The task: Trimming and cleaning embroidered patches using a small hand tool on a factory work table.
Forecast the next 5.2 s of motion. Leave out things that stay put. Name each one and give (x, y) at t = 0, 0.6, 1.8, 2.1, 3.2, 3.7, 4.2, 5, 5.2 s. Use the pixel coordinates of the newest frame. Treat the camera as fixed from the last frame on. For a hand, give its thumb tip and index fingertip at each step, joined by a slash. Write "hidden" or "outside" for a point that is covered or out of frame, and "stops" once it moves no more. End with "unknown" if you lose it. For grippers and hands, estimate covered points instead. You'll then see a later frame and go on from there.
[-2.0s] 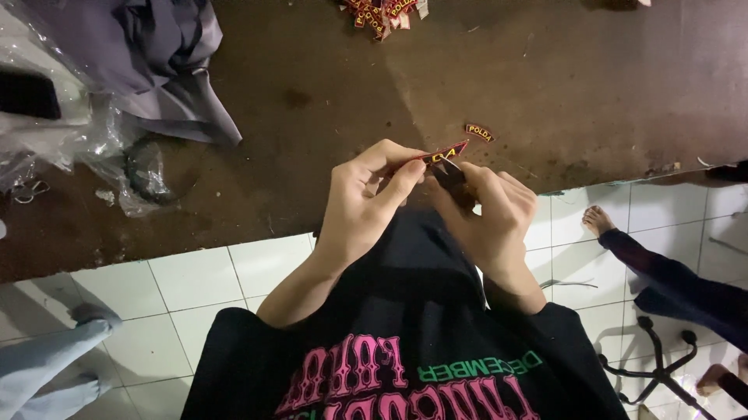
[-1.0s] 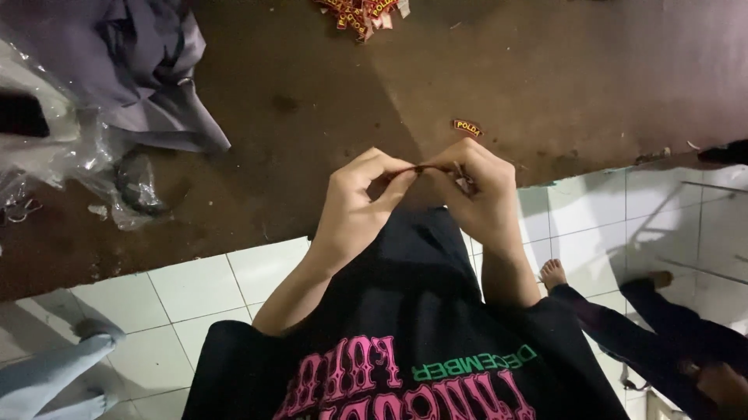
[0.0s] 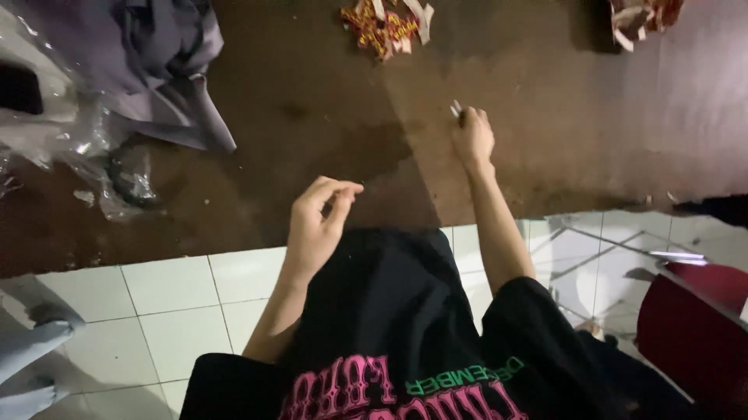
small dark thread snips: (458, 113) hidden (461, 182) (433, 207) (417, 211) (418, 204) (424, 203) (450, 197) (450, 191)
red and yellow POLDA patch: hidden (417, 38) (408, 188) (397, 190) (389, 190) (388, 190) (385, 185) (388, 191) (393, 201)
left hand: (351, 190)/(362, 192) (343, 170)/(350, 169) (396, 197)/(399, 192) (384, 189)/(394, 184) (379, 194)/(387, 189) (374, 200)/(385, 198) (371, 196)/(379, 191) (375, 206)/(381, 193) (387, 215)/(395, 203)
right hand: (458, 126)/(463, 122) (396, 65)/(407, 51) (418, 181)/(421, 175) (414, 212)/(434, 189) (400, 209)/(418, 205) (402, 204)/(415, 197) (409, 210)/(423, 202) (429, 199)/(438, 191) (417, 187)/(416, 192)

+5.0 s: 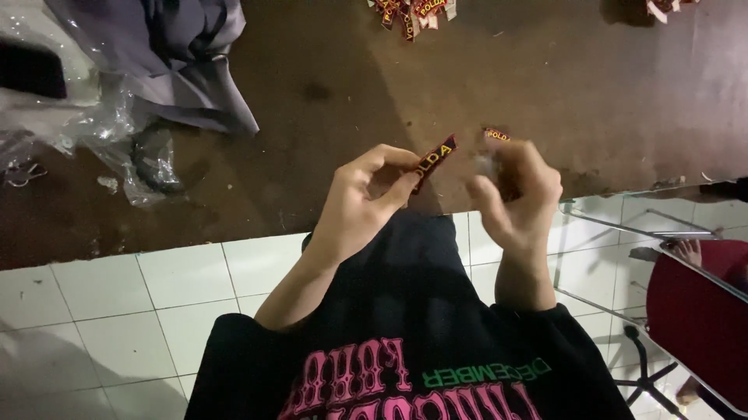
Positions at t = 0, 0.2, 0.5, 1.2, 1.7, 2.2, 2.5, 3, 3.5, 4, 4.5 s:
small dark thread snips: (494, 167) (494, 160) (478, 178) (467, 178) (460, 183) (455, 185) (483, 177) (464, 181) (456, 177) stops
red and yellow POLDA patch: (430, 161) (435, 172) (422, 163) (423, 162) (425, 165) (426, 163) (419, 161) (423, 164) (423, 167) (420, 171) (416, 168)
left hand: (417, 177)/(422, 163) (432, 184)/(439, 172) (420, 170)/(427, 167) (418, 167)/(433, 160) (422, 171)/(434, 166) (424, 172)/(426, 170) (416, 166)/(424, 163) (418, 170)/(426, 161) (420, 170)/(426, 168) (417, 172)/(425, 168) (413, 172)/(425, 163)
right hand: (472, 170)/(481, 161) (458, 158)/(457, 163) (450, 172)/(472, 164) (451, 174)/(466, 169) (439, 180)/(453, 175) (438, 174)/(443, 163) (459, 177)/(479, 160) (447, 180)/(469, 170) (440, 181)/(452, 171) (434, 188)/(452, 176) (441, 180)/(453, 174)

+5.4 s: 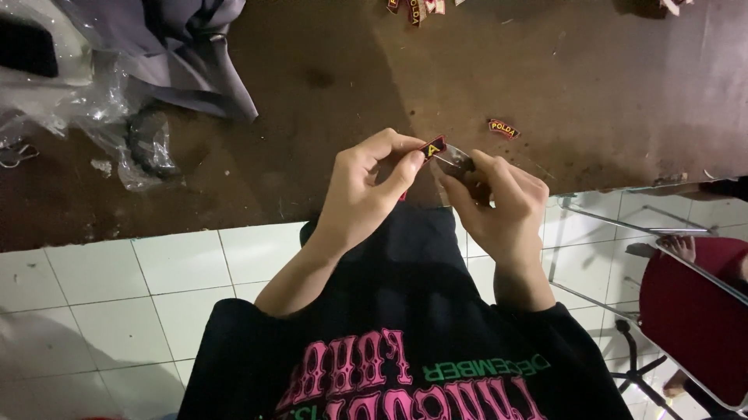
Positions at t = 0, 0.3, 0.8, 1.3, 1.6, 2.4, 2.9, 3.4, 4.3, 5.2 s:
small dark thread snips: (464, 167) (462, 171) (463, 171) (458, 169) (460, 168) (460, 168) (460, 166) (522, 137) (485, 159) (459, 177)
right hand: (443, 171)/(466, 158) (445, 169)/(465, 161) (442, 171)/(464, 159) (440, 171)/(460, 157) (439, 168)/(466, 157) (445, 176)/(459, 162) (447, 165)/(455, 161) (498, 128)/(481, 137) (451, 155)/(455, 162) (437, 173)/(461, 168)

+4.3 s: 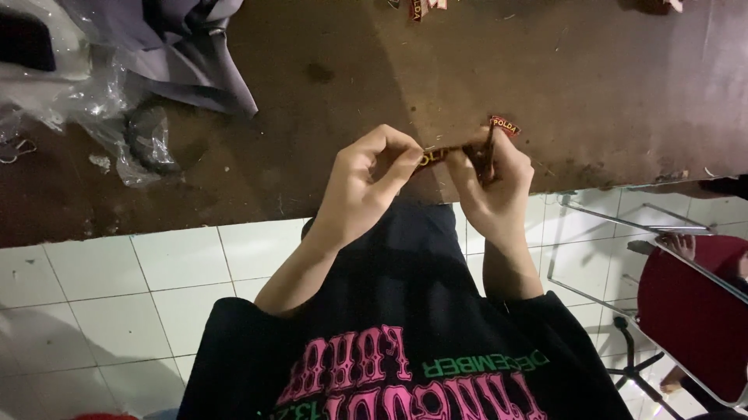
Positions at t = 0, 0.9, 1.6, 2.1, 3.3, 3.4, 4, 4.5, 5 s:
small dark thread snips: (487, 154) (462, 172) (456, 170) (460, 171) (452, 170) (452, 169) (457, 171) (510, 154) (463, 177)
red and yellow POLDA patch: (434, 156) (438, 145) (434, 138) (440, 144) (431, 144) (436, 142) (441, 141) stops
left hand: (418, 152)/(425, 158) (417, 157)/(426, 147) (406, 151)/(418, 142) (411, 158)/(424, 150) (418, 159)/(424, 157) (418, 157)/(424, 155) (415, 156)/(426, 154) (417, 157)/(429, 153) (411, 156)/(420, 156)
right hand: (453, 151)/(457, 157) (439, 168)/(464, 163) (437, 176)/(459, 159) (441, 165)/(450, 159) (431, 171)/(440, 168) (431, 168)/(448, 161) (437, 171)/(449, 160) (477, 159)/(484, 130) (436, 176)/(466, 168)

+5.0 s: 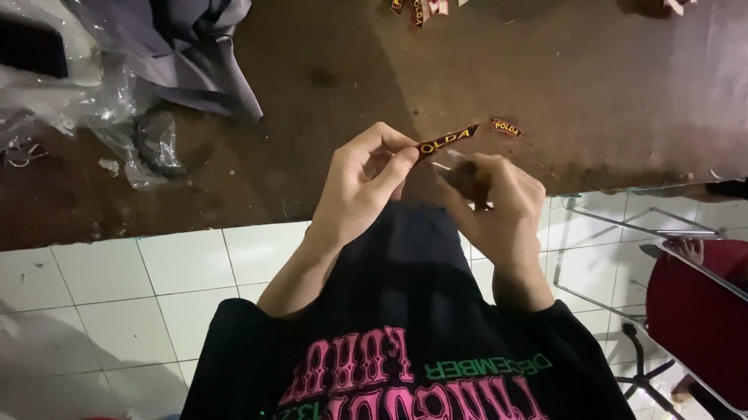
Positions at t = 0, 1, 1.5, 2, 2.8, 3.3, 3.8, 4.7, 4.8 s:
small dark thread snips: (464, 176) (455, 172) (449, 178) (455, 174) (456, 170) (459, 175) (516, 139) (507, 156) (511, 155)
red and yellow POLDA patch: (445, 140) (438, 136) (446, 142) (447, 141) (442, 139) (448, 140) (448, 150) (442, 160) (446, 158)
left hand: (412, 155)/(421, 155) (416, 156)/(430, 156) (412, 154)/(423, 160) (417, 154)/(427, 156) (415, 158)/(421, 150) (416, 162)/(423, 150) (419, 160)/(425, 153) (399, 137)/(412, 162) (390, 130)/(417, 137)
right hand: (438, 175)/(467, 167) (430, 183)/(451, 160) (435, 182)/(455, 171) (439, 173)/(458, 166) (437, 174)/(448, 167) (437, 179)/(453, 165) (486, 144)/(483, 122) (476, 159)/(481, 169) (480, 157)/(484, 169)

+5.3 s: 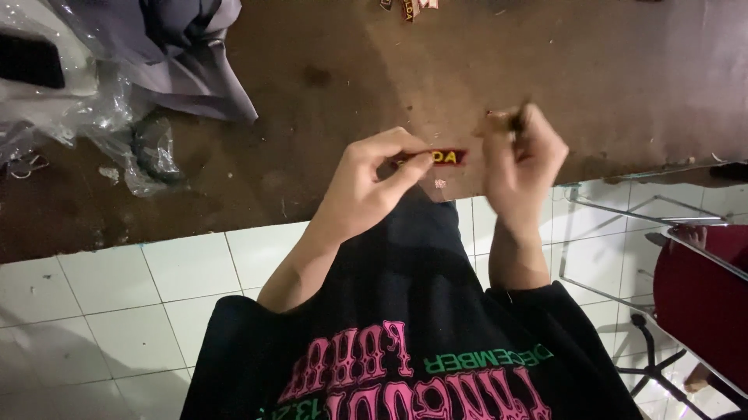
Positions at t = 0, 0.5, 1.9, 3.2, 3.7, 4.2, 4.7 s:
small dark thread snips: (519, 126) (495, 141) (464, 167) (499, 145) (527, 122) (446, 29) (422, 17)
red and yellow POLDA patch: (434, 157) (431, 152) (429, 160) (487, 129) (513, 111) (500, 92) (500, 92)
left hand: (433, 157)/(437, 164) (431, 162)/(438, 151) (418, 159)/(433, 157) (441, 139)/(443, 140) (395, 119)/(401, 133) (382, 121)/(388, 132) (372, 111)/(378, 121)
right hand: (495, 121)/(486, 138) (461, 141)/(461, 151) (444, 166)/(461, 161) (458, 148)/(469, 148) (518, 121)/(526, 136) (438, 33)/(449, 38) (416, 20)/(425, 25)

